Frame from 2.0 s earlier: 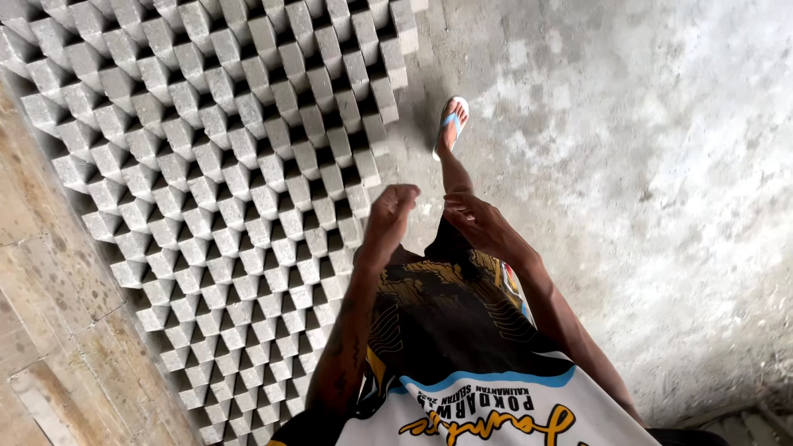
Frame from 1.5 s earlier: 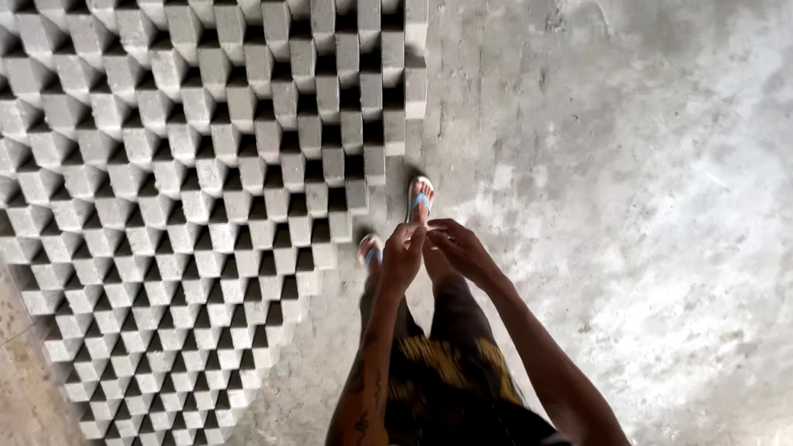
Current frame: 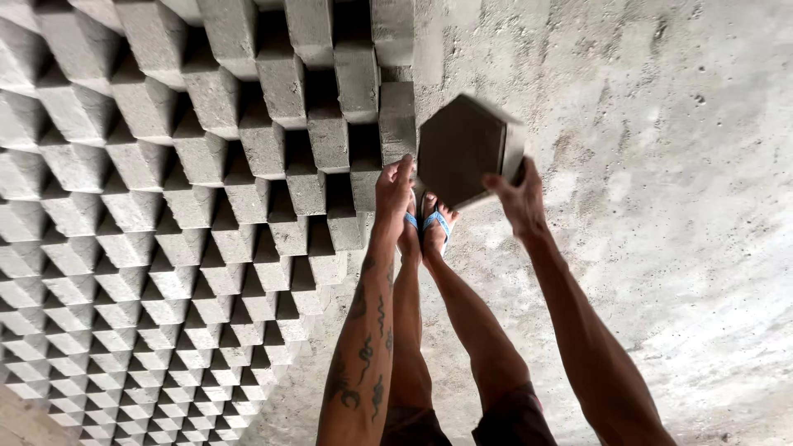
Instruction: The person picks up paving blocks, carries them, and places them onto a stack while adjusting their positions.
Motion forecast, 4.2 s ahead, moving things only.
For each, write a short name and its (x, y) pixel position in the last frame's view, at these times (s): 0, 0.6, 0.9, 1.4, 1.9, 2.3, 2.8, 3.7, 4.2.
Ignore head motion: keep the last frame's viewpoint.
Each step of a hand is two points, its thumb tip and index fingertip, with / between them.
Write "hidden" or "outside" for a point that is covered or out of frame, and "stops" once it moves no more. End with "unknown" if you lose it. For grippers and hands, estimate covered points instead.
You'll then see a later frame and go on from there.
dark gray hexagonal paving block: (465, 151) (477, 352) outside outside outside outside outside outside outside
left hand: (410, 157)/(410, 164) (366, 408)/(338, 292) outside outside outside outside outside outside outside
right hand: (483, 180)/(505, 162) (591, 391)/(556, 291) outside outside outside outside outside outside outside

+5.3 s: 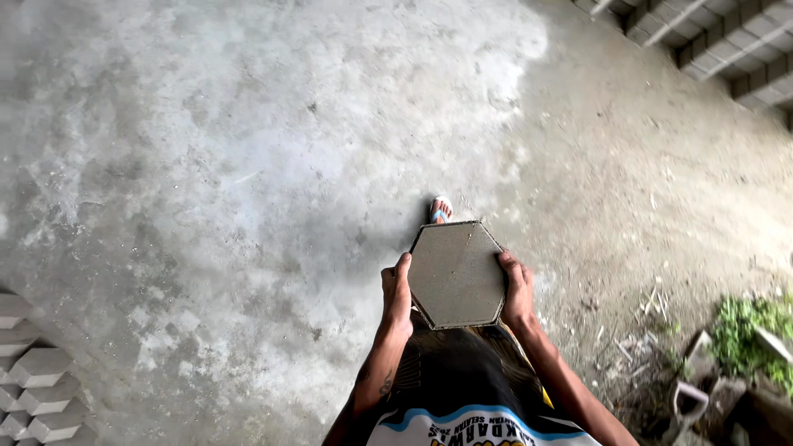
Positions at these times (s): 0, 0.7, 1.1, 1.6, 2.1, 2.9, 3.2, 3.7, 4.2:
dark gray hexagonal paving block: (456, 274) outside outside outside outside outside outside outside outside
left hand: (406, 256)/(403, 273) outside/(318, 2) outside outside outside outside outside outside outside
right hand: (503, 260)/(496, 254) outside outside outside outside outside outside outside outside

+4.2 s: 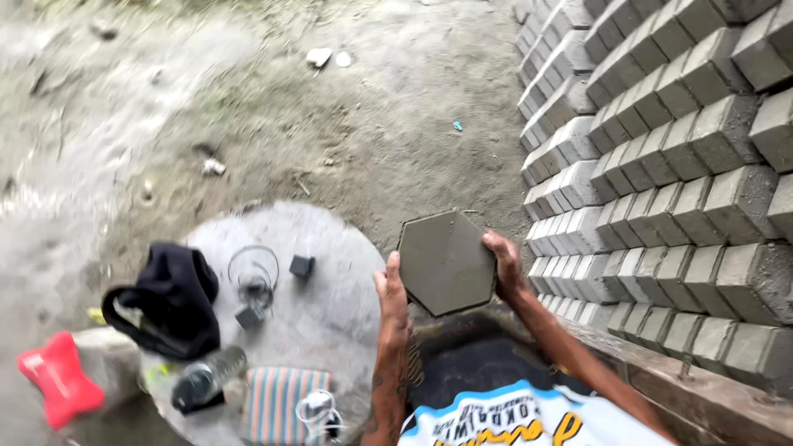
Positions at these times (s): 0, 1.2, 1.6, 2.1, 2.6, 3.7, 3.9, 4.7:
dark gray hexagonal paving block: (447, 263) (573, 141) outside outside outside outside outside outside
left hand: (398, 253)/(400, 271) (607, 78)/(569, 90) outside outside outside outside outside outside
right hand: (484, 237)/(476, 229) (591, 189)/(580, 193) outside outside outside outside outside outside

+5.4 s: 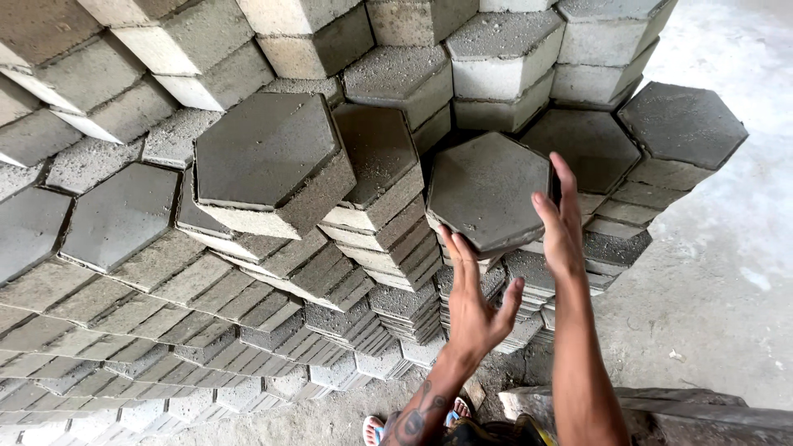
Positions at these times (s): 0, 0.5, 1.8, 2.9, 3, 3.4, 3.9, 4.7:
dark gray hexagonal paving block: (489, 191) (492, 198) (470, 150) (493, 198) (495, 200) (482, 173) (472, 150) (487, 189)
left hand: (516, 276)/(453, 229) (467, 254)/(436, 222) (481, 199)/(481, 187) (494, 279)/(443, 236) (481, 266)/(432, 227) (489, 231)/(498, 212) (478, 202)/(486, 192) (487, 274)/(453, 232)
right hand: (535, 189)/(556, 151) (530, 223)/(578, 183) (507, 172)/(538, 134) (531, 217)/(561, 180) (525, 225)/(571, 196) (515, 199)/(553, 165) (511, 179)/(544, 145) (504, 239)/(549, 207)

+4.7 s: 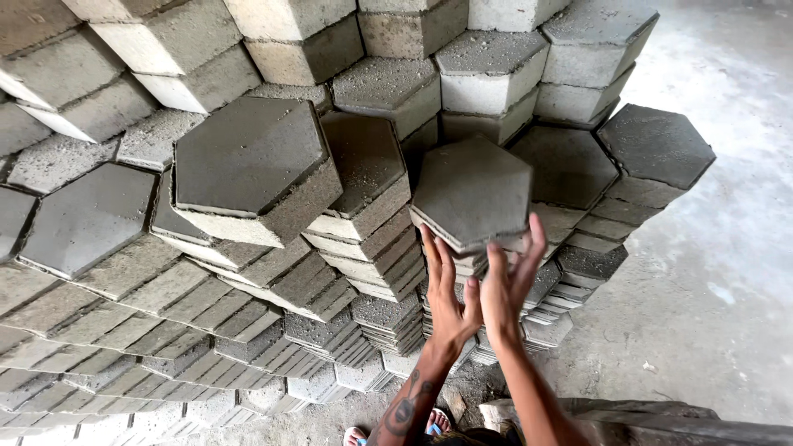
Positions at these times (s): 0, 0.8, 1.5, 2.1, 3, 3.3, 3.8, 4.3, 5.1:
dark gray hexagonal paving block: (473, 192) (471, 191) (460, 165) (466, 177) (477, 193) (467, 171) (461, 163) stops
left hand: (471, 276)/(439, 235) (476, 284)/(489, 250) (462, 218)/(471, 205) (473, 268)/(446, 227) (472, 280)/(484, 242) (469, 240)/(480, 219) (467, 221)/(475, 203) (377, 285)/(388, 271) (453, 284)/(433, 239)
right hand: (488, 242)/(532, 212) (506, 213)/(541, 185) (509, 188)/(531, 168) (492, 207)/(530, 184) (509, 218)/(546, 193) (500, 197)/(533, 171) (506, 187)/(530, 163) (502, 199)/(539, 169) (503, 140)/(501, 125)

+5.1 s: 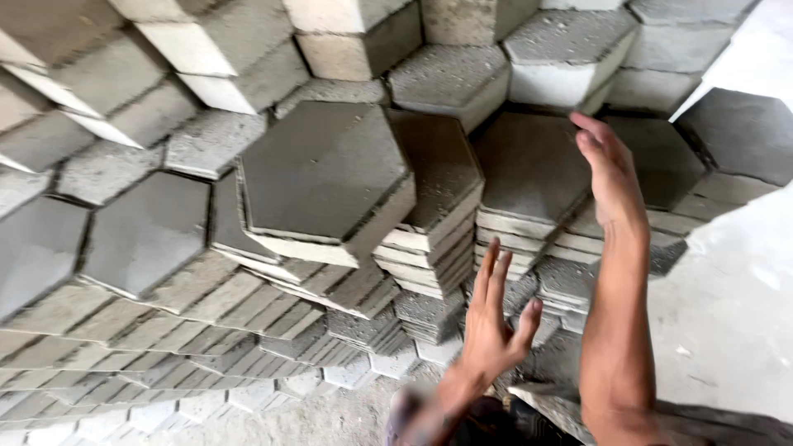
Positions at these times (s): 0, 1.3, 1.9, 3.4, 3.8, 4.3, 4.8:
dark gray hexagonal paving block: (325, 173) (325, 173) (325, 173) (355, 191) (587, 223) (585, 199) (569, 175)
left hand: (535, 301)/(510, 250) (559, 233)/(562, 215) (550, 220)/(550, 205) (265, 232)/(258, 178) (492, 266)/(495, 203) (556, 263)/(560, 219) (609, 248)/(620, 221)
right hand: (582, 135)/(575, 116) (597, 176)/(595, 145) (593, 162)/(588, 137) (424, 119)/(395, 101) (758, 155)/(648, 130) (704, 118)/(613, 119) (649, 178)/(646, 135)

